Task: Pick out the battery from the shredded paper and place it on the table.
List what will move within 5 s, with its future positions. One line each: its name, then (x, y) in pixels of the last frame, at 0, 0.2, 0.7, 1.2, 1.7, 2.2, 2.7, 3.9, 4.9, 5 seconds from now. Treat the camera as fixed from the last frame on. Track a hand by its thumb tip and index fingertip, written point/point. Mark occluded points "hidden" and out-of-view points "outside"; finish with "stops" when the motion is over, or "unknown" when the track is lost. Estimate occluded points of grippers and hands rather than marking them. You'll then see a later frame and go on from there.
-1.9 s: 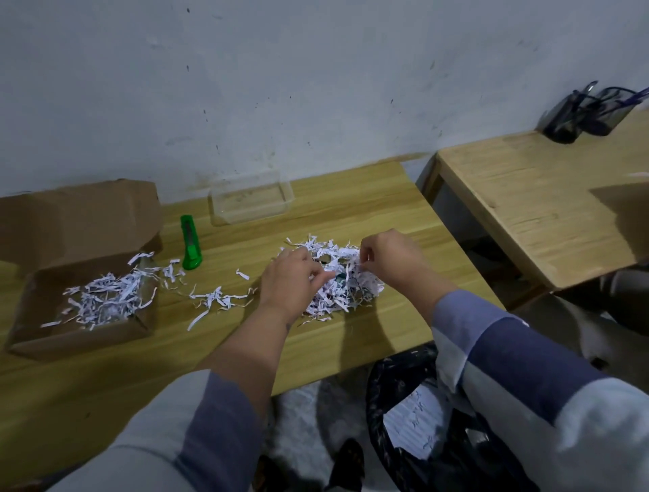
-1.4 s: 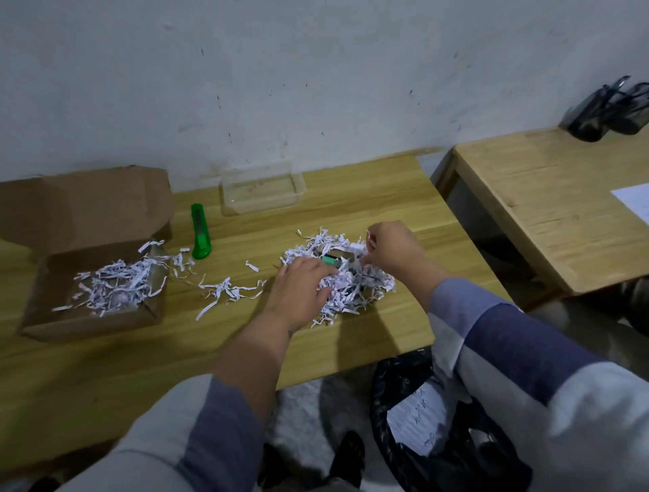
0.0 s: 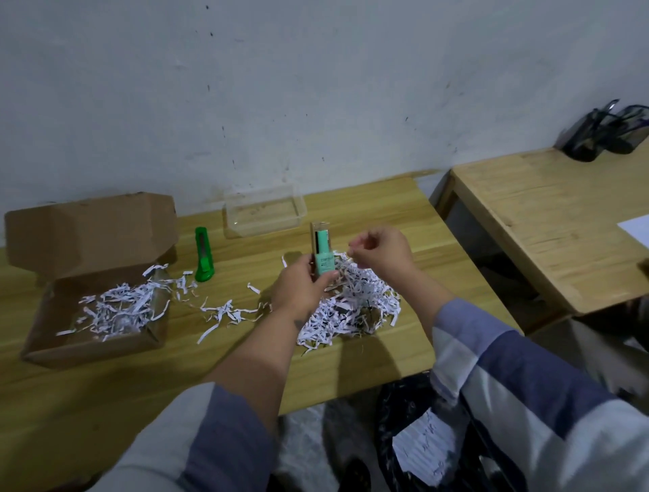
mint green battery in cardboard sleeve: (323, 255) (321, 257) (377, 235) (405, 246) stops
mint green battery in cardboard sleeve: hidden hidden hidden hidden hidden hidden (327, 255) (427, 236) (425, 243) (425, 243)
pile of white shredded paper: (348, 302) (348, 302) (345, 299) (346, 297) (334, 304) (330, 306) (341, 306) (341, 306) (317, 306) (314, 309)
left hand: (339, 271)/(325, 258) (336, 276)/(320, 262) (339, 279)/(347, 279) (335, 279)/(343, 280) (328, 290)/(322, 268) (321, 311)/(312, 284) (332, 270)/(326, 258) (368, 287)/(360, 268) (276, 292)/(264, 281) (260, 301)/(241, 290)
right hand: (348, 254)/(349, 244) (339, 265)/(343, 256) (373, 223)/(380, 212) (400, 233)/(408, 232) (343, 277)/(332, 277) (324, 299)/(329, 291) (327, 253)/(325, 243) (418, 231)/(427, 228) (327, 292)/(332, 271) (319, 295)/(326, 272)

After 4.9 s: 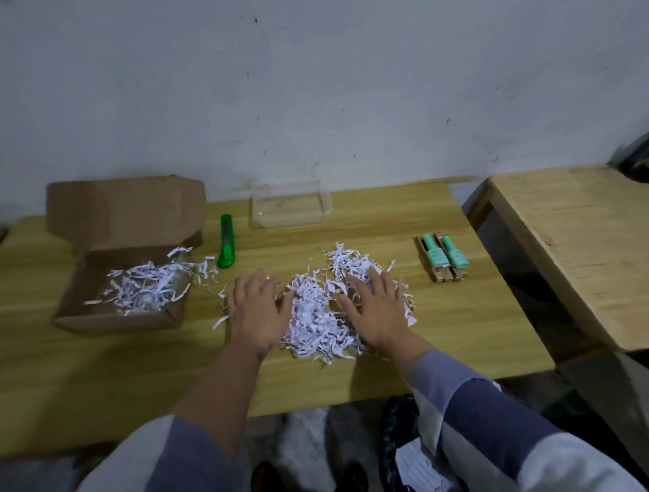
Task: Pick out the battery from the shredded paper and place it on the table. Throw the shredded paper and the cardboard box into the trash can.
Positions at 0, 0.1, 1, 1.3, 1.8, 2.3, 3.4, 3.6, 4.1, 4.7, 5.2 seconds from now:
pile of white shredded paper: (330, 307) (327, 310) (322, 307) (330, 304) (336, 292) (337, 309) (553, 353) (551, 396) (446, 452) (419, 461) (419, 461)
left hand: (290, 289)/(279, 276) (273, 297)/(256, 284) (272, 303)/(253, 285) (337, 314)/(306, 274) (343, 293)/(325, 255) (331, 328)/(324, 282) (593, 421)/(610, 370) outside/(631, 435) (482, 486)/(466, 433) (472, 464)/(465, 442) (484, 408)/(478, 387)
right hand: (341, 294)/(349, 273) (333, 297)/(342, 274) (326, 290)/(326, 272) (340, 292)/(330, 274) (351, 264)/(341, 252) (344, 320)/(335, 276) (629, 430)/(615, 395) outside/(631, 452) (493, 476)/(492, 454) (494, 466)/(488, 449) (539, 407)/(522, 389)

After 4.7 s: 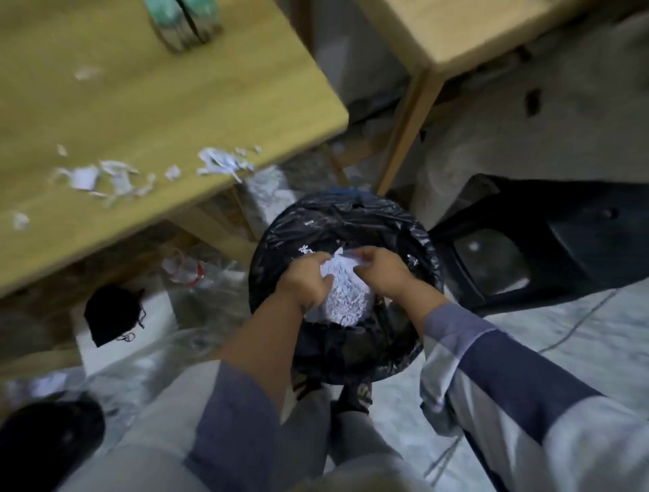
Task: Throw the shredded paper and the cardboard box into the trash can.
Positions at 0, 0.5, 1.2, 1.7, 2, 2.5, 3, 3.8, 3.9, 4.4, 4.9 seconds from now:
small white paper scraps: (110, 178) (110, 178) (100, 166) (115, 180) (96, 159) (161, 116) (102, 141) (118, 151) (113, 138) (107, 137) hidden
left hand: (331, 274)/(328, 256) (195, 182)/(203, 158) outside outside (14, 143)/(29, 108) (74, 91)/(91, 61) outside/(16, 101) (10, 148)/(24, 109) (10, 150)/(23, 109) outside/(24, 109) (29, 154)/(25, 110)
right hand: (355, 268)/(354, 253) (271, 142)/(265, 131) (56, 114)/(93, 65) outside/(34, 41) (54, 105)/(65, 76) (171, 120)/(203, 74) (33, 128)/(69, 93) (51, 161)/(70, 104) (44, 184)/(57, 117) (60, 127)/(100, 129) (198, 120)/(234, 135)

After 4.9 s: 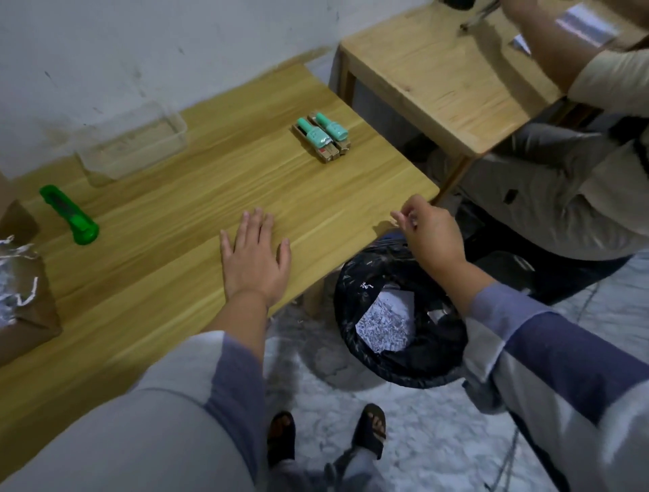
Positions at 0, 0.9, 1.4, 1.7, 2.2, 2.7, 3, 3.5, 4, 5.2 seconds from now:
brown cardboard box with lid: (22, 284) (22, 284) (22, 284) (22, 284) outside (35, 274) (46, 263) (235, 202) (451, 248) (404, 322)
left hand: (283, 238)/(267, 214) (284, 239)/(270, 217) (287, 242)/(277, 226) (208, 254)/(212, 245) outside outside outside (109, 243)/(107, 166) (418, 265)/(429, 210) (413, 314)/(413, 306)
right hand: (394, 212)/(407, 217) (434, 254)/(433, 259) (399, 218)/(402, 223) (226, 201)/(243, 208) outside outside (29, 253)/outside (260, 212)/(246, 164) (545, 265)/(537, 231) (447, 298)/(442, 299)

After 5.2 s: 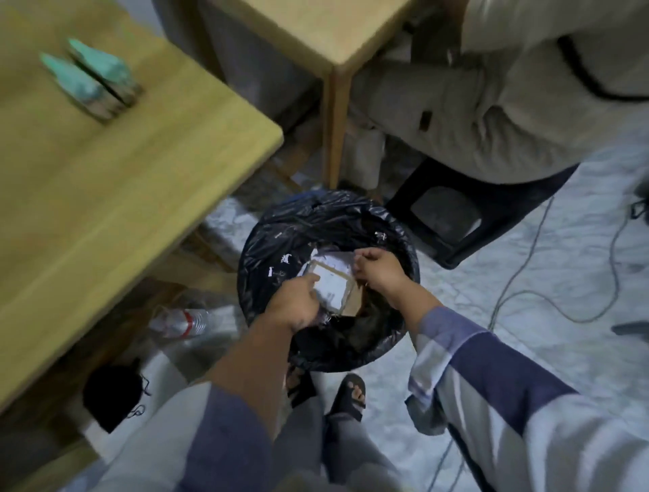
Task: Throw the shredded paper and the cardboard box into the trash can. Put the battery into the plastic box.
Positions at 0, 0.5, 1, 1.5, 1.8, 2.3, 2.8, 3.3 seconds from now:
mint green battery in cardboard sleeve: (78, 86) (78, 86) (78, 86) (62, 64) (41, 58) outside outside outside
mint green battery in cardboard sleeve: (107, 69) (107, 69) (107, 69) (76, 39) (55, 37) outside outside outside
left hand: (314, 289)/(318, 276) (112, 151)/(146, 139) outside outside outside outside outside outside
right hand: (354, 258)/(352, 259) (221, 78)/(216, 77) outside (37, 83)/(61, 7) (17, 73)/(37, 11) outside outside outside

